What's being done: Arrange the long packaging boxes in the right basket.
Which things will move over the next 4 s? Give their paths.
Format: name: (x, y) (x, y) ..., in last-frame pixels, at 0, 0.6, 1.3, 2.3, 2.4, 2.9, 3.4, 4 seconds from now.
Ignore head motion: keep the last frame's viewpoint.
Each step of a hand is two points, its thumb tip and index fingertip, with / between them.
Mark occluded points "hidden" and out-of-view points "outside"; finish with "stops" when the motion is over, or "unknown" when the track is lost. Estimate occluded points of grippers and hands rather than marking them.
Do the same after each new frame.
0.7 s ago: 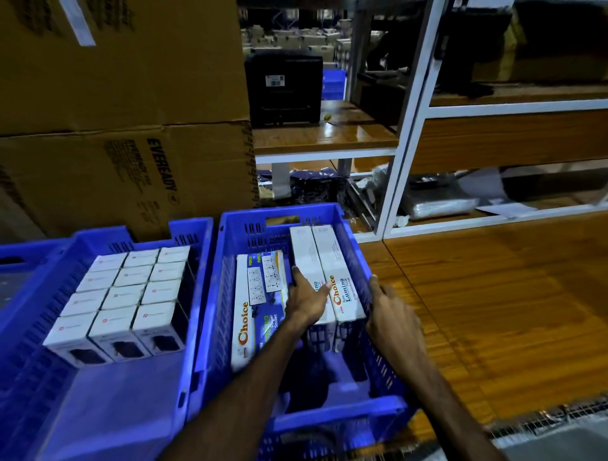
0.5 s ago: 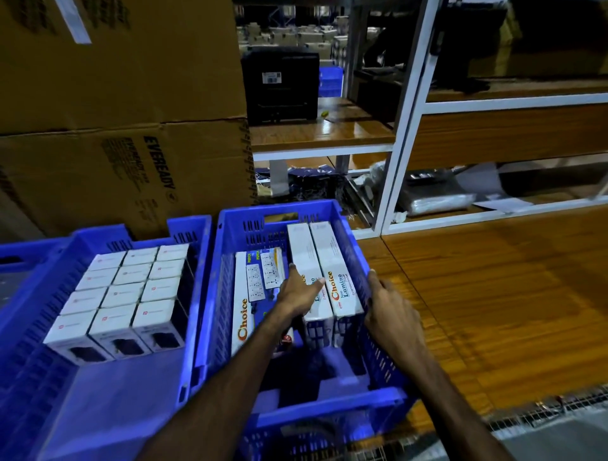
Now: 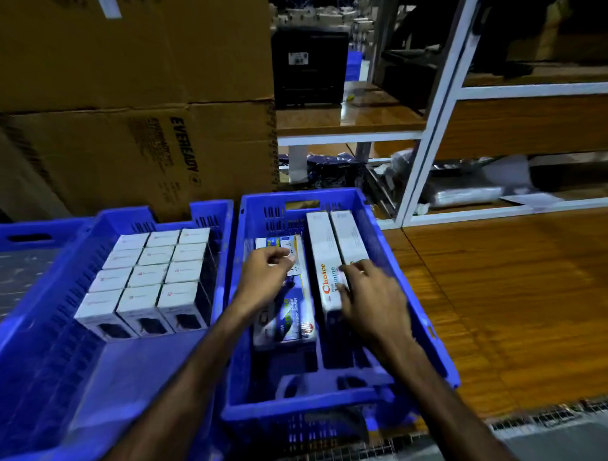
long white Choice Lumino box: (287, 297) (263, 277) (253, 282) (259, 243) (263, 247) (286, 264) (305, 263) (311, 261)
left hand: (298, 256)/(293, 255) (256, 261)/(260, 259) (247, 258)/(251, 258) (287, 251)/(284, 250) (290, 252)/(291, 258) (310, 270)/(296, 270) (324, 267)/(304, 267) (324, 270)/(316, 261)
right hand: (340, 287)/(342, 270) (259, 324)/(292, 286) (246, 287)/(283, 275) (289, 278)/(289, 256) (291, 282)/(290, 257) (302, 293)/(299, 287) (375, 272)/(388, 236) (351, 307)/(382, 239)

